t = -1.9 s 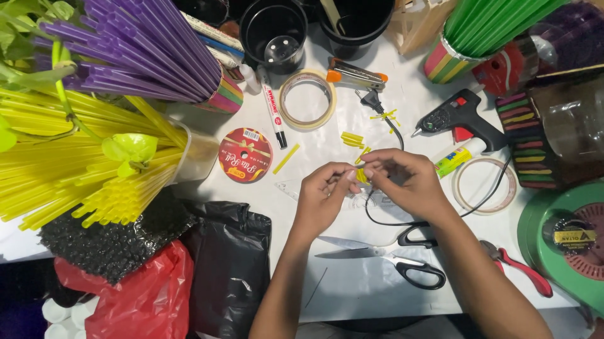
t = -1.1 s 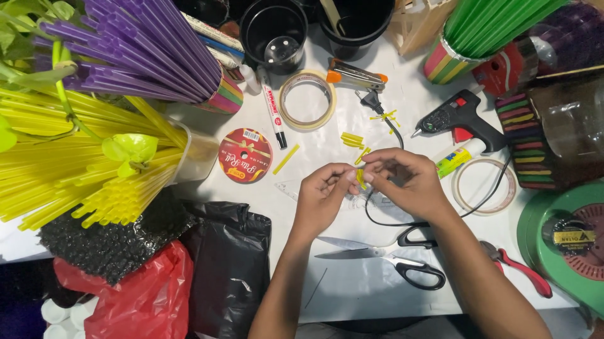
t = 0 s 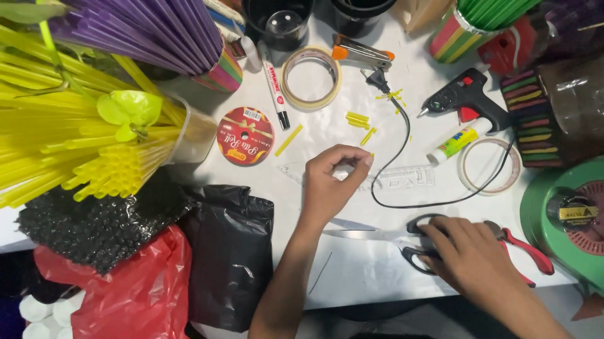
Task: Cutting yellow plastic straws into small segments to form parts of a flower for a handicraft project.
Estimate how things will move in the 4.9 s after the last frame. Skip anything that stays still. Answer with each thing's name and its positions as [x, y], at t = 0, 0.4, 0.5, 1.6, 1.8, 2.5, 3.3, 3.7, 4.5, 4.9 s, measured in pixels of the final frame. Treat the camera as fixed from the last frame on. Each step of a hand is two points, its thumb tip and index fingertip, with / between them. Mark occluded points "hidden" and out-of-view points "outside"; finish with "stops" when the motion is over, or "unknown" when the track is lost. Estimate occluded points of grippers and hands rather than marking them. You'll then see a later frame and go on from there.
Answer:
black-handled scissors: [400, 238] [469, 264] [521, 270] [410, 207] [409, 208] [440, 222] [384, 233] stops
short yellow straw piece: [371, 156] [359, 156] [370, 164] [392, 185] [391, 186] [377, 179] [376, 154] [370, 153] [377, 152] [376, 159]
left hand: [368, 160]/[368, 160] [356, 159]/[355, 159] [366, 165]/[365, 170] [389, 181]/[390, 182] [388, 181]/[389, 182] [375, 174]/[376, 174] [372, 159]/[368, 150] [374, 157]/[365, 147] [377, 158]/[374, 151] [372, 159]/[368, 146]
right hand: [421, 256]/[427, 225] [491, 305]/[497, 268] [504, 295]/[484, 258] [406, 240]/[403, 240] [404, 239]/[403, 241] [422, 256]/[448, 241] [383, 166]/[383, 158] [374, 153]/[372, 145] [382, 153]/[377, 148] [383, 153]/[376, 150]

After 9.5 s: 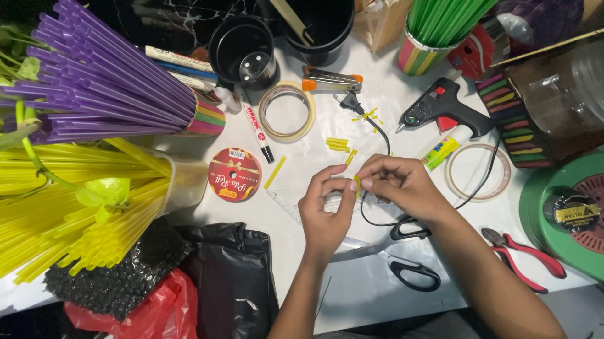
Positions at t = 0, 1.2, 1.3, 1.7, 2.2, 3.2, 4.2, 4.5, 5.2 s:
short yellow straw piece: [357, 182] [358, 180] [359, 180] [359, 181] [359, 181] [357, 182] [359, 184] [360, 182] [329, 162]
left hand: [351, 182]/[345, 167] [357, 185]/[349, 167] [358, 186]/[347, 166] [355, 185]/[345, 170] [354, 185]/[359, 186] [356, 187]/[358, 190] [355, 187]/[359, 191] [356, 188]/[359, 191] [323, 169]/[321, 163]
right hand: [366, 183]/[358, 178] [361, 185]/[357, 179] [362, 181]/[355, 176] [363, 177]/[359, 177] [363, 176]/[359, 178] [363, 179]/[359, 178] [368, 174]/[366, 177] [367, 174]/[363, 176] [358, 165]/[350, 165]

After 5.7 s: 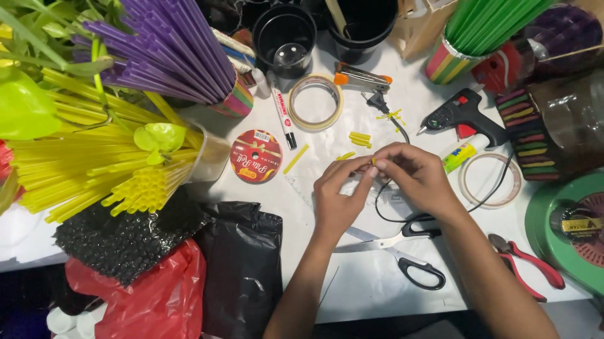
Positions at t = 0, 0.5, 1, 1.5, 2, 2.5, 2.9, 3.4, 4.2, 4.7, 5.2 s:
black-handled scissors: [389, 245] [389, 245] [389, 245] [389, 245] [389, 245] [389, 245] [396, 250] [482, 253] [410, 218] stops
short yellow straw piece: [374, 162] [378, 165] [377, 165] [380, 168] [379, 168] [367, 169] [364, 171] [363, 177] [392, 197] stops
left hand: [373, 170]/[372, 157] [372, 166]/[376, 162] [369, 168]/[373, 167] [375, 171]/[377, 170] [374, 172]/[375, 173] [365, 173]/[365, 176] [359, 174]/[360, 175] [359, 178]/[360, 181] [391, 196]/[388, 200] [389, 195]/[387, 200] [387, 192]/[385, 198]
right hand: [380, 163]/[375, 159] [375, 169]/[377, 163] [374, 171]/[376, 165] [383, 165]/[380, 167] [383, 166]/[377, 167] [419, 275]/[431, 246] [417, 274]/[429, 244] [463, 279]/[465, 258] [405, 251]/[412, 254] [404, 250]/[411, 255] [403, 244]/[415, 253]

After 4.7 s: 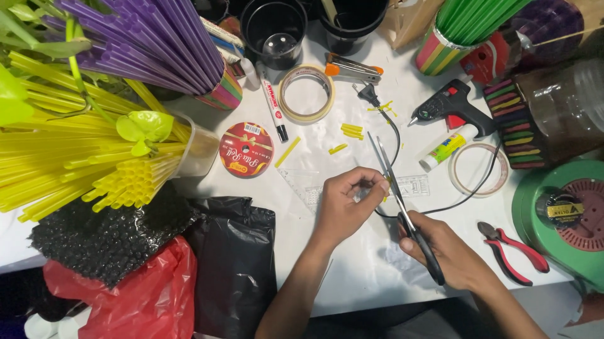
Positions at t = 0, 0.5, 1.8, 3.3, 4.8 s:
black-handled scissors: [403, 207] [403, 207] [387, 234] stops
short yellow straw piece: [387, 186] [384, 185] [372, 169] [374, 156] [372, 157]
left hand: [385, 185]/[383, 189] [383, 182]/[381, 188] [368, 166]/[371, 163] [358, 161]/[365, 161] [361, 161]/[368, 162]
right hand: [400, 239]/[406, 244] [399, 234]/[410, 243] [374, 174]/[368, 158] [370, 166]/[367, 150] [375, 163]/[372, 147]

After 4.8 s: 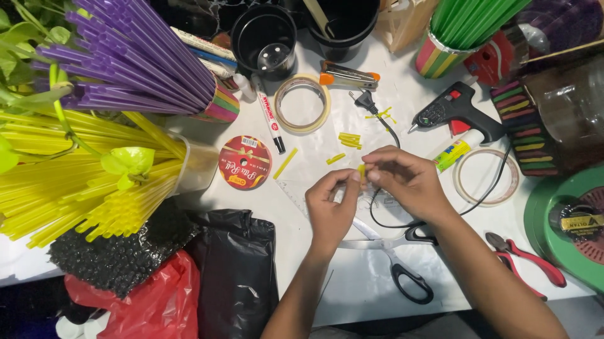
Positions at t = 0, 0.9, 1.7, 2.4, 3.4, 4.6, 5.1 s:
black-handled scissors: [388, 246] [388, 246] [388, 246] [388, 246] [395, 258] [400, 211] [378, 206]
short yellow straw piece: [362, 172] [333, 166] stops
short yellow straw piece: [351, 145] [351, 145] [361, 156] [365, 179] [339, 176] [347, 176] [360, 181]
left hand: [354, 173]/[361, 174] [306, 164]/[308, 154] [339, 171]/[337, 161] [359, 182]/[364, 186] [335, 180]/[337, 182] [341, 179]/[344, 184] [355, 181]/[353, 186]
right hand: [370, 175]/[366, 158] [344, 164]/[341, 158] [366, 165]/[362, 160] [397, 254]/[404, 218] [412, 308]/[431, 268] [400, 256]/[406, 246] [389, 241]/[396, 248]

